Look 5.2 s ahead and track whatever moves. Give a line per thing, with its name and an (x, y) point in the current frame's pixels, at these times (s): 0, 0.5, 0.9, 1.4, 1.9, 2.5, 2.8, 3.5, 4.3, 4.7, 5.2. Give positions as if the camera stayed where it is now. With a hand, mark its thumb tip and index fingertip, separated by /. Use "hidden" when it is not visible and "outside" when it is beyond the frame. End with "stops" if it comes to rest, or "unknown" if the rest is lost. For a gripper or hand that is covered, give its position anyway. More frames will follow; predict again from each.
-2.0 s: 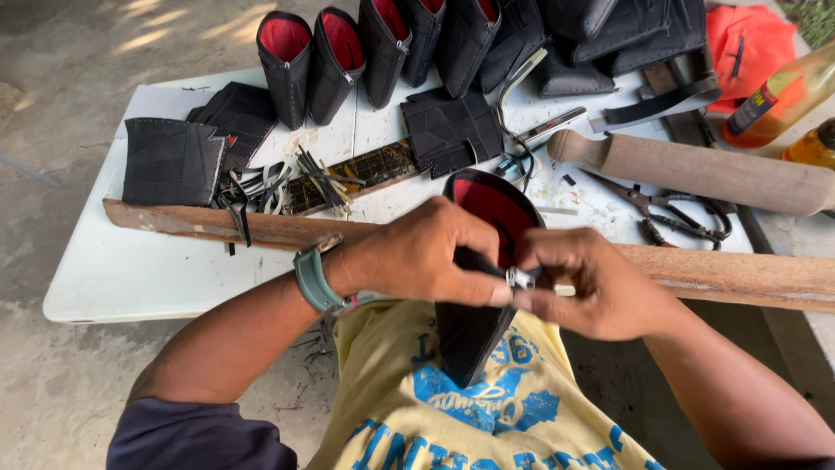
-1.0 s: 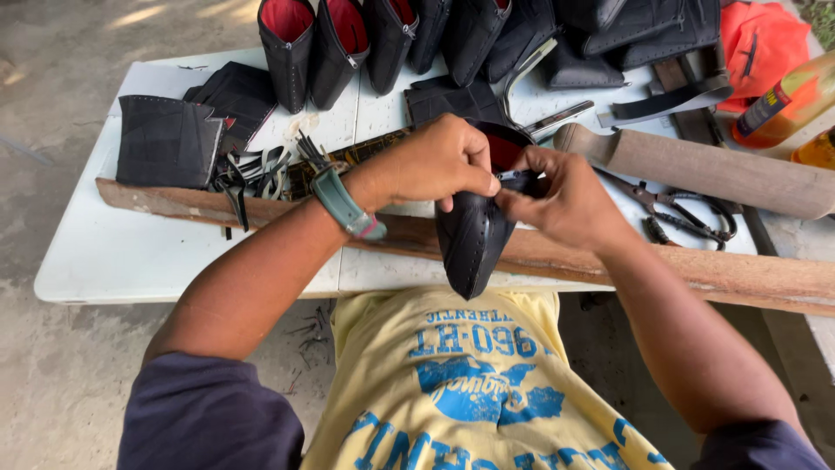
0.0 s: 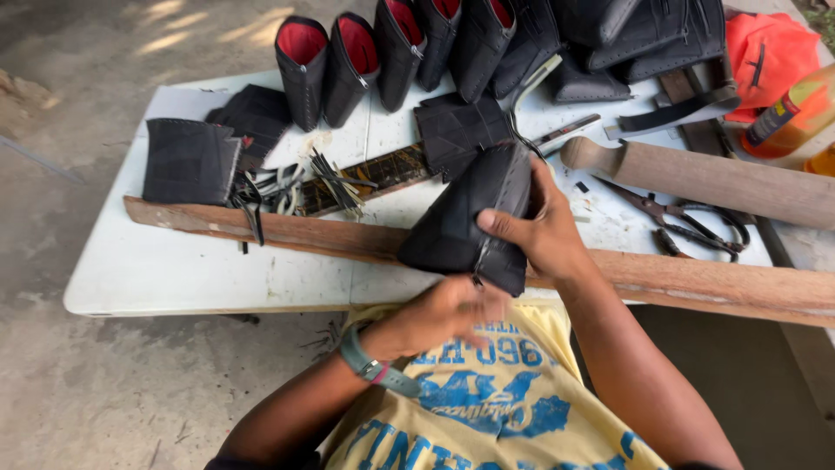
black zippered pouch with red lining: (472, 219) (469, 240) (481, 245) (457, 252) (465, 249) (479, 241) (485, 238) (494, 255) (500, 253) (512, 243) (485, 240)
left hand: (500, 305)/(512, 297) (466, 191)/(464, 158) (482, 214)/(469, 159) (463, 274)/(455, 170) (477, 288)/(472, 193) (491, 255)/(514, 203) (505, 256)/(518, 199) (486, 222)/(505, 184) (498, 225)/(508, 170) (512, 234)/(525, 166) (485, 199)/(511, 150)
right hand: (479, 222)/(506, 155) (477, 220)/(479, 180) (501, 188)/(486, 179) (475, 260)/(471, 197) (495, 246)/(485, 216) (524, 256)/(522, 235) (527, 254)/(528, 234) (506, 223)/(509, 209) (513, 229)/(518, 204) (521, 215)/(536, 192) (506, 207)/(498, 192)

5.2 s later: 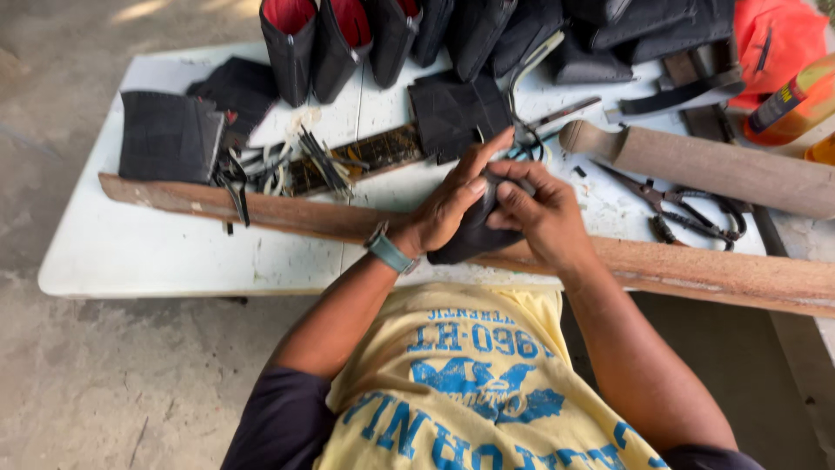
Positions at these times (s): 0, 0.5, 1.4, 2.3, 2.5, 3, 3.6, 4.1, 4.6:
black zippered pouch with red lining: (480, 222) (490, 208) (499, 204) (496, 209) (495, 209) (475, 222) (466, 206) (489, 196) (508, 169)
left hand: (483, 180)/(512, 127) (491, 234)/(504, 187) (508, 260)/(511, 189) (491, 261)/(501, 204) (495, 263)/(501, 203) (507, 314)/(486, 185) (507, 260)/(507, 180) (527, 217)/(553, 158) (495, 175)/(477, 111)
right hand: (503, 187)/(495, 171) (524, 237)/(517, 211) (523, 252)/(515, 217) (522, 252)/(515, 224) (513, 255)/(512, 226) (541, 211)/(522, 197) (515, 237)/(507, 198) (544, 209)/(546, 178) (607, 182)/(603, 161)

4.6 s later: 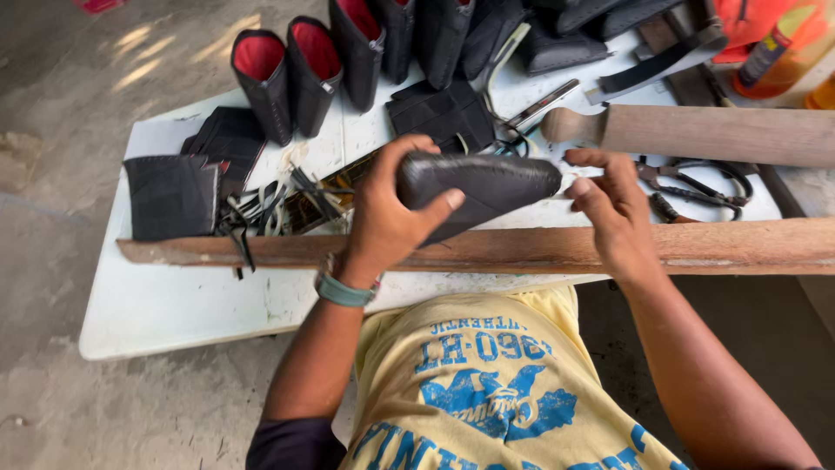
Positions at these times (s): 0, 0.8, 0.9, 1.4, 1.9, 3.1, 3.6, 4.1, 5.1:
black zippered pouch with red lining: (472, 189) (463, 225) (469, 220) (471, 111) (300, 233) (339, 287) (299, 138) (371, 106) (346, 144)
thin black rubber strip: hidden hidden hidden hidden hidden (471, 188) (436, 117) (426, 189) (410, 195)
left hand: (461, 197)/(431, 141) (414, 187)/(400, 165) (433, 194)/(409, 169) (368, 211)/(381, 193) (193, 232)/(234, 205) (278, 249)/(301, 247) (344, 176)/(307, 149) (383, 128)/(349, 105) (328, 149)/(315, 127)
right hand: (578, 182)/(574, 160) (498, 241)/(535, 178) (496, 240)/(536, 178) (556, 98)/(542, 67) (403, 283)/(402, 226) (452, 156)/(505, 166) (441, 145)/(451, 148) (422, 172)/(416, 155) (459, 216)/(453, 220)

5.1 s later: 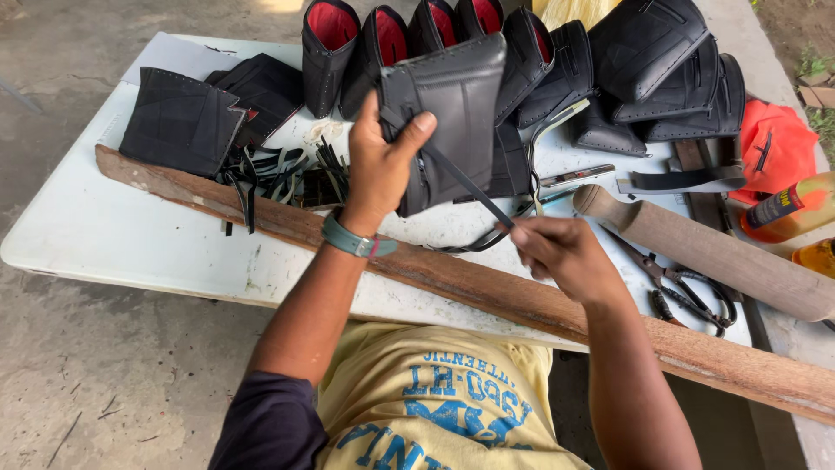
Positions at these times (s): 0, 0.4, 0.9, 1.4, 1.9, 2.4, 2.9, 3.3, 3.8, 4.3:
black zippered pouch with red lining: (446, 120) (454, 153) (428, 267) (423, 278) (425, 281) (430, 277) (431, 278) (429, 276) (437, 272) (464, 250)
thin black rubber strip: (476, 193) (620, 297) (580, 247) (550, 240) (524, 284) (515, 288) (510, 289) (527, 288) (525, 290) hidden
left hand: (431, 118)/(419, 92) (417, 133)/(418, 101) (422, 230)/(418, 161) (482, 278)/(476, 235) (496, 309)/(486, 258) (491, 310)/(497, 248) (505, 274)/(503, 253) (504, 284)/(495, 258) (497, 289)/(498, 255) (504, 332)/(505, 251)
right hand: (516, 231)/(502, 232) (708, 296)/(698, 301) (584, 238)/(598, 253) (560, 247)/(553, 236) (537, 289)/(537, 289) (523, 287)/(521, 291) (522, 290)/(523, 294) (523, 300)/(523, 289) (538, 297)/(541, 295) (518, 304)/(524, 302)

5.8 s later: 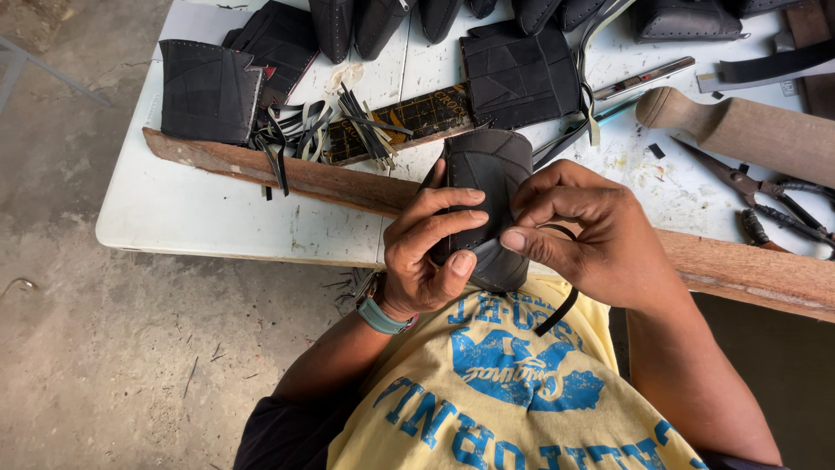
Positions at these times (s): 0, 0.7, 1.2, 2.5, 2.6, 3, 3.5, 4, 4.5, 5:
black zippered pouch with red lining: (485, 209) (482, 208) (481, 206) (481, 116) (485, 84) (495, 104) (491, 104) (489, 114) (454, 179) (460, 183)
thin black rubber strip: (564, 268) (559, 279) (523, 238) (552, 165) (563, 131) (558, 169) (567, 144) (553, 168) (545, 158) (545, 158)
scissors with wrapped handles: (763, 196) (763, 196) (763, 196) (719, 213) (643, 244) (589, 218) (571, 221) (565, 231) (725, 146) (708, 162)
left hand: (466, 252)/(479, 219) (462, 247)/(474, 213) (454, 222)/(465, 205) (486, 188)/(462, 125) (502, 167)/(474, 103) (508, 182)/(487, 115) (516, 177)/(490, 111) (514, 175)/(487, 113) (456, 213)/(428, 152) (435, 132)/(450, 133)
right hand: (509, 242)/(517, 234) (497, 234)/(513, 231) (584, 193)/(597, 175) (666, 232)/(706, 230) (629, 256)/(652, 246) (594, 244)/(623, 205) (576, 245)/(604, 217) (573, 246)/(594, 242) (729, 189)/(772, 171) (701, 198)/(754, 171)

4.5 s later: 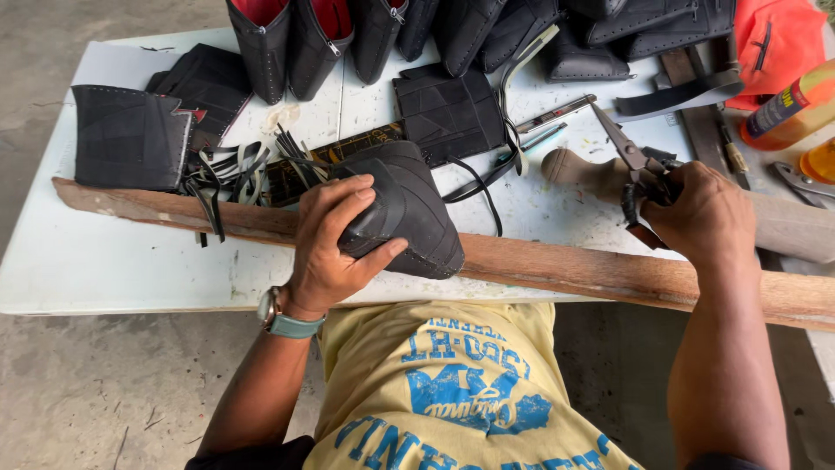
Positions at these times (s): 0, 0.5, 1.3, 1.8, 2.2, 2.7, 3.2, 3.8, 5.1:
black zippered pouch with red lining: (398, 211) (405, 215) (400, 209) (378, 205) (325, 165) (408, 248) (398, 255) (400, 261) (397, 269)
thin black rubber strip: (483, 189) (483, 189) (486, 197) (505, 176) (459, 207) (516, 134) (503, 238) (472, 258) (476, 278)
scissors with wrapped handles: (639, 167) (627, 181) (631, 187) stops
left hand: (403, 244)/(371, 188) (377, 168)/(392, 168) (346, 136)/(374, 145) (300, 99)/(310, 102) (202, 80)/(249, 106) (414, 183)/(400, 157) (457, 284)/(467, 230) (456, 295)/(470, 241) (443, 282)/(443, 255)
right hand: (645, 205)/(676, 188) (623, 214)/(662, 189) (476, 178)/(506, 178) (479, 141)/(480, 137) (460, 210)/(462, 218) (501, 137)/(493, 140) (513, 244)/(510, 244) (502, 268)/(502, 261) (499, 286)/(499, 280)

